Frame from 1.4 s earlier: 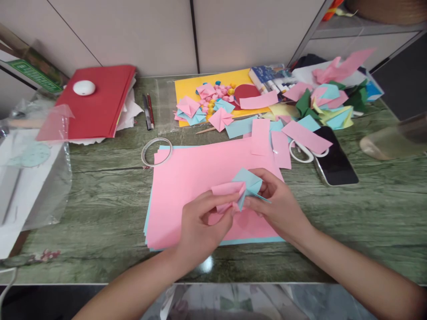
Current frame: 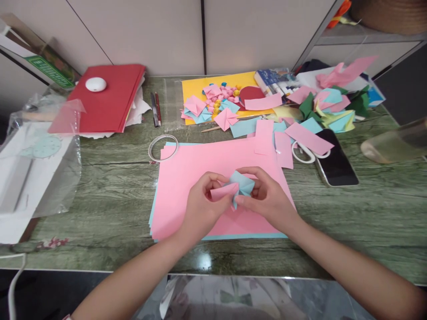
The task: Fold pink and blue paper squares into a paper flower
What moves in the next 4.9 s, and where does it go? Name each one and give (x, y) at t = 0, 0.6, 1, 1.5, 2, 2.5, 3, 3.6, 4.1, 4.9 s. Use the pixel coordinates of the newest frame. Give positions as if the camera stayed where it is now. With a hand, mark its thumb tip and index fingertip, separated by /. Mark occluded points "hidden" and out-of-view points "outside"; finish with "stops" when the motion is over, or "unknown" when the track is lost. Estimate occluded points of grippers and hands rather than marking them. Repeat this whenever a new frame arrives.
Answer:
pink and blue folded paper piece: (234, 188) (238, 183) (240, 183) (239, 181) (239, 182) (238, 181) (237, 179) (239, 181) (231, 181) (232, 181)
left hand: (234, 193)/(227, 184) (237, 200)/(232, 180) (241, 198)/(238, 184) (238, 195)/(238, 182) (241, 197)/(237, 184) (238, 197)/(233, 186) (237, 192)/(232, 184) (239, 195)/(235, 184) (235, 193)/(230, 186) (234, 191)/(227, 183)
right hand: (236, 196)/(238, 175) (243, 191)/(245, 177) (244, 190)/(243, 176) (247, 190)/(248, 164) (244, 191)/(252, 162) (244, 192)/(252, 156) (247, 188)/(252, 158) (243, 190)/(249, 161) (249, 186)/(247, 163) (245, 186)/(242, 178)

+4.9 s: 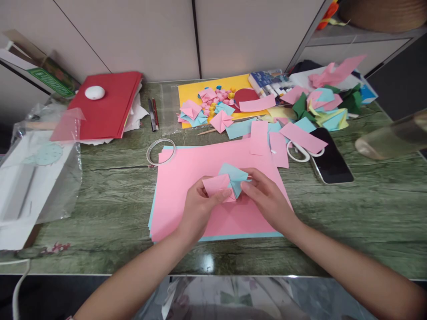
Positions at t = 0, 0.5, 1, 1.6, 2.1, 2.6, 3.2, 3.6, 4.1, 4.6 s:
pink and blue folded paper piece: (227, 182) (232, 180) (233, 178) (234, 180) (235, 181) (233, 185) (233, 185) (234, 184) (231, 182) (229, 181)
left hand: (229, 191)/(222, 185) (232, 192)/(228, 185) (235, 195)/(230, 187) (237, 198)/(230, 188) (234, 198)/(230, 186) (230, 191)/(229, 185) (231, 191)/(234, 184) (232, 193)/(234, 185) (230, 192)/(230, 185) (229, 192)/(227, 183)
right hand: (239, 186)/(236, 179) (237, 188)/(239, 194) (239, 187)/(242, 194) (241, 187)/(244, 195) (240, 188)/(241, 191) (236, 190)/(239, 194) (237, 186)/(239, 196) (238, 187)/(240, 195) (239, 187)/(240, 195) (235, 192)/(244, 200)

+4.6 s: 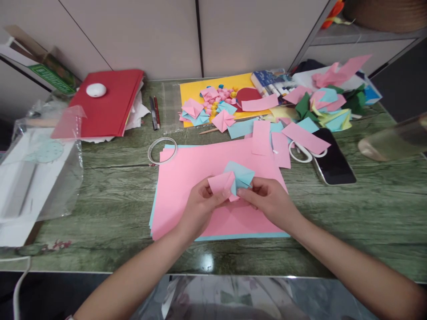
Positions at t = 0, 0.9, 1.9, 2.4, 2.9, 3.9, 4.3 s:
pink and blue folded paper piece: (232, 180) (234, 184) (232, 179) (234, 187) (232, 189) (232, 191) (235, 188)
left hand: (231, 192)/(229, 183) (235, 198)/(230, 190) (232, 192)/(227, 187) (234, 196)/(234, 200) (233, 196)/(234, 202) (233, 199)/(239, 203) (231, 193)/(235, 194)
right hand: (237, 192)/(246, 200) (238, 192)/(236, 190) (240, 188)/(244, 164) (245, 197)/(241, 202) (244, 194)/(237, 196) (241, 194)/(239, 198) (239, 194)/(243, 178)

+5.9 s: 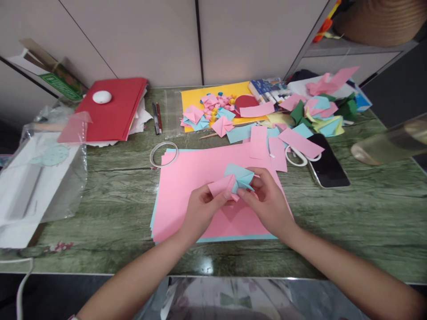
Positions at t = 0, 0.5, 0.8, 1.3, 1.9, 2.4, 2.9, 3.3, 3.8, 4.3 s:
pink and blue folded paper piece: (232, 182) (227, 184) (229, 187) (227, 187) (226, 189) stops
left hand: (230, 193)/(233, 193) (232, 194)/(231, 194) (233, 197)/(229, 197) (231, 195)/(224, 197) (233, 197)/(231, 199) (232, 195)/(231, 197) (236, 200)/(230, 204) (233, 198)/(225, 207) (232, 194)/(226, 195) (231, 196)/(225, 180)
right hand: (240, 191)/(244, 175) (236, 199)/(238, 176) (234, 199)/(239, 168) (237, 194)/(238, 196) (239, 193)/(238, 200) (240, 195)/(241, 205) (237, 202)/(235, 194) (232, 202)/(235, 194) (235, 198)/(234, 191) (238, 189)/(248, 199)

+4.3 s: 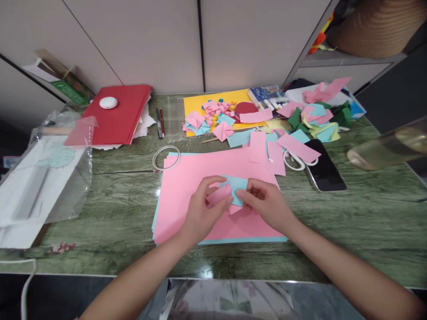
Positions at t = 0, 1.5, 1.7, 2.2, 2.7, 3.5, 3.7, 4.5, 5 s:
pink and blue folded paper piece: (230, 193) (222, 201) (225, 210) (217, 197) (243, 232) (237, 222) (233, 217) (233, 214) (234, 210)
thin white tape roll: (166, 158) (166, 158) (166, 158) (207, 155) (237, 197) (221, 189) (219, 187) (216, 186) (216, 186)
left hand: (231, 198)/(225, 183) (225, 204)/(219, 204) (226, 223)/(227, 212) (216, 202)/(220, 199) (237, 241)/(243, 236) (227, 225)/(238, 225) (224, 220)/(234, 220) (223, 213)/(230, 214) (225, 211)/(230, 210)

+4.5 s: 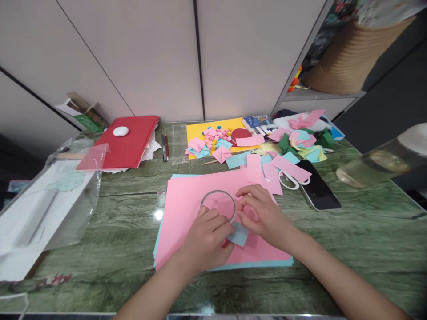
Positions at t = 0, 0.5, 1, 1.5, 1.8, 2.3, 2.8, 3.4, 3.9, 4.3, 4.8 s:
pink and blue folded paper piece: (236, 235) (236, 231) (198, 197) (192, 196) (226, 211) (223, 208) (219, 206) stops
thin white tape roll: (218, 207) (217, 206) (194, 182) stops
left hand: (226, 234)/(232, 235) (227, 232)/(232, 231) (200, 199)/(202, 200) (195, 200)/(192, 205) (231, 215)/(227, 212) (226, 214)/(223, 208) stops
right hand: (242, 212)/(240, 213) (246, 194)/(245, 196) (247, 197)/(245, 184) (243, 202)/(242, 185) (236, 215)/(239, 182) (243, 209)/(244, 189) (239, 215)/(229, 214) (237, 215)/(226, 214) (242, 218)/(225, 214) (243, 221)/(225, 214) (239, 229)/(227, 215)

